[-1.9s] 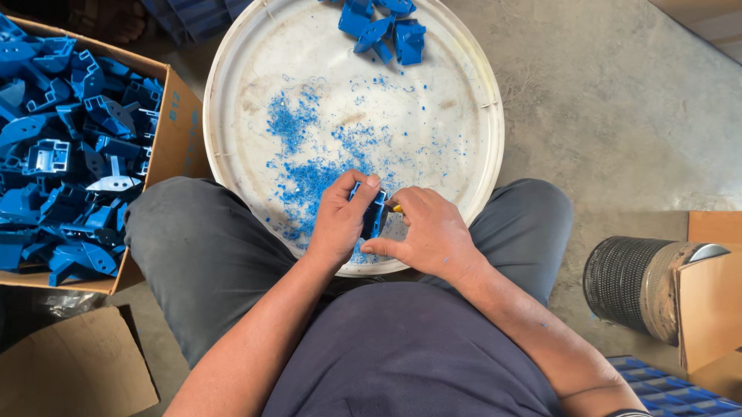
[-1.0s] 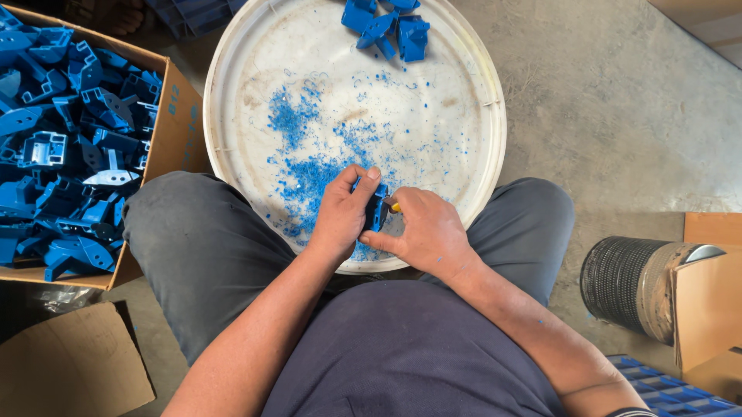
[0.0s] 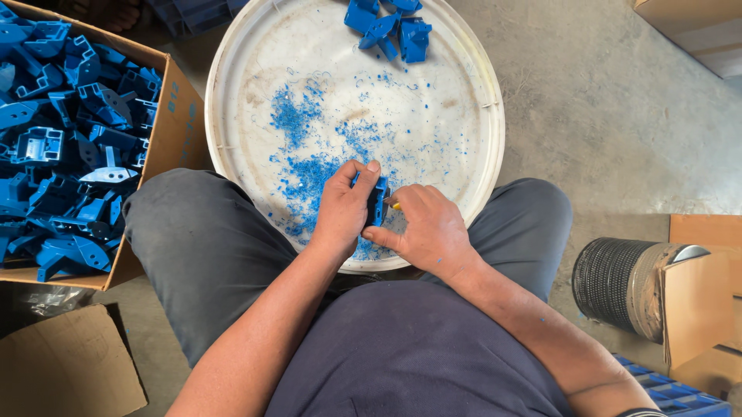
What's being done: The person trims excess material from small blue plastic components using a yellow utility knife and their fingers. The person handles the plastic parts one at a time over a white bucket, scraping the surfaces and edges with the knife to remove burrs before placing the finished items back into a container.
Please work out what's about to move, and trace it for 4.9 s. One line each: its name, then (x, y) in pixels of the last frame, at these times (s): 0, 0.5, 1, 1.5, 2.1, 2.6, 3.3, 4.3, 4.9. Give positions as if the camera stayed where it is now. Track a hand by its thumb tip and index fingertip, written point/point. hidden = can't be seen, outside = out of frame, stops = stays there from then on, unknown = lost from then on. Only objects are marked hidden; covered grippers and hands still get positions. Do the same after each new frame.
blue plastic component: (376, 202) (377, 203) (377, 202) (375, 200) (362, 189) (367, 189) (370, 190) (371, 197) (373, 196)
yellow utility knife: (397, 205) (397, 207) (395, 209) (393, 215) (400, 202) (397, 206) hidden (412, 208) (401, 203)
left hand: (374, 164)/(375, 184) (376, 164)/(376, 184) (375, 164)/(376, 184) (371, 160)/(370, 180) (335, 161)/(342, 167) (341, 163)/(350, 171) (353, 160)/(357, 165) (359, 157)/(359, 177) (362, 157)/(360, 177)
right hand: (363, 237)/(392, 202) (366, 240)/(395, 206) (364, 236)/(392, 206) (363, 236)/(395, 214) (370, 221)/(401, 218) (369, 212)/(396, 216) (410, 178)/(409, 186) (385, 226)/(396, 202) (372, 224)/(394, 202)

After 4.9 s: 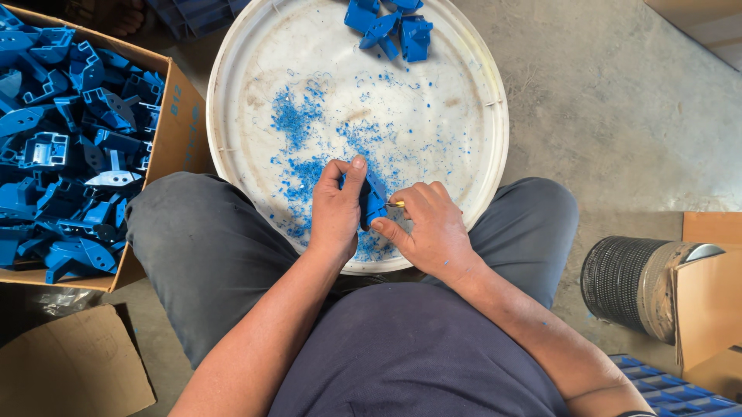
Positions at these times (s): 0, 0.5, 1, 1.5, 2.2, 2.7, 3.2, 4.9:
yellow utility knife: (400, 204) (398, 204) (394, 207) (400, 211) (401, 212) (416, 205) (423, 200) hidden
left hand: (359, 160)/(359, 180) (359, 159)/(360, 181) (363, 159)/(364, 181) (371, 169)/(367, 190) (369, 166)/(366, 187) (389, 170)/(380, 162) (387, 173)/(389, 181) unknown
right hand: (372, 227)/(393, 203) (373, 226)/(392, 204) (373, 224)/(388, 205) (369, 241)/(391, 208) (370, 242)/(398, 213) (389, 211)/(404, 201) (402, 201)/(405, 205) (419, 193)/(407, 178)

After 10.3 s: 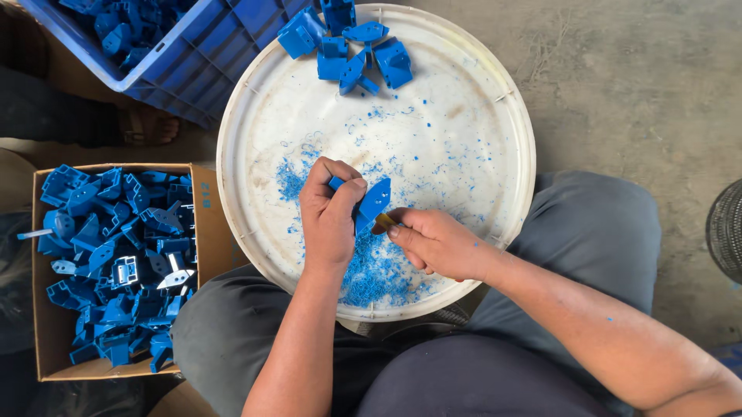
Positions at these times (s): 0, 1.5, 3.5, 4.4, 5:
yellow utility knife: (386, 221) (396, 216) (402, 221) (392, 233) (391, 236)
left hand: (358, 183)/(350, 186) (354, 185)/(350, 189) (361, 187)/(359, 188) (365, 187)/(361, 192) (365, 193)/(358, 199)
right hand: (392, 231)/(373, 234) (397, 229)/(392, 217) (411, 236)/(402, 237) (397, 245)/(396, 249) (395, 252)/(400, 250)

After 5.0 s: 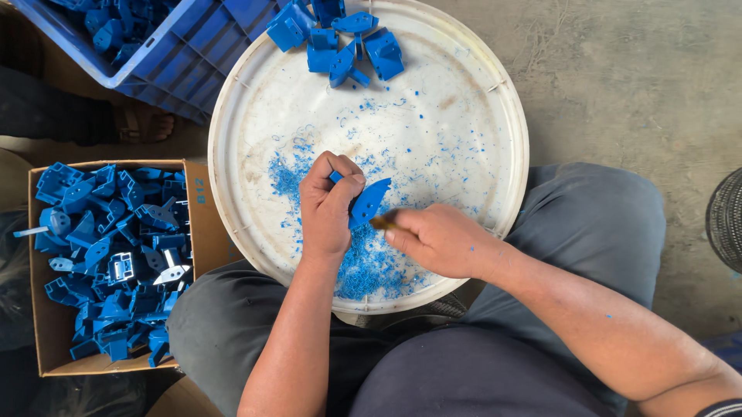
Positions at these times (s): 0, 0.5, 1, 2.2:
blue plastic component: (366, 200) (391, 185) (372, 197) hidden
yellow utility knife: (384, 224) (420, 179) (412, 191) hidden
left hand: (357, 179)/(350, 185) (371, 163)/(384, 161) (399, 230)/(386, 180) unknown
right hand: (387, 239)/(393, 238) (409, 198)/(415, 206) (418, 198)/(410, 186) (554, 178)/(552, 162)

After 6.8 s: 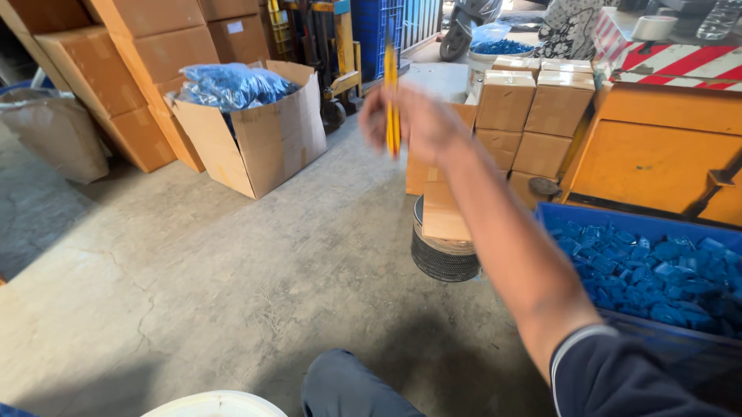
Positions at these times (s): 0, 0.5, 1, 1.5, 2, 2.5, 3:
yellow utility knife: (392, 102) (303, 361) (309, 378) outside outside outside outside
right hand: (386, 90)/(370, 111) (311, 365)/(322, 366) (313, 386)/(324, 380) outside outside outside outside

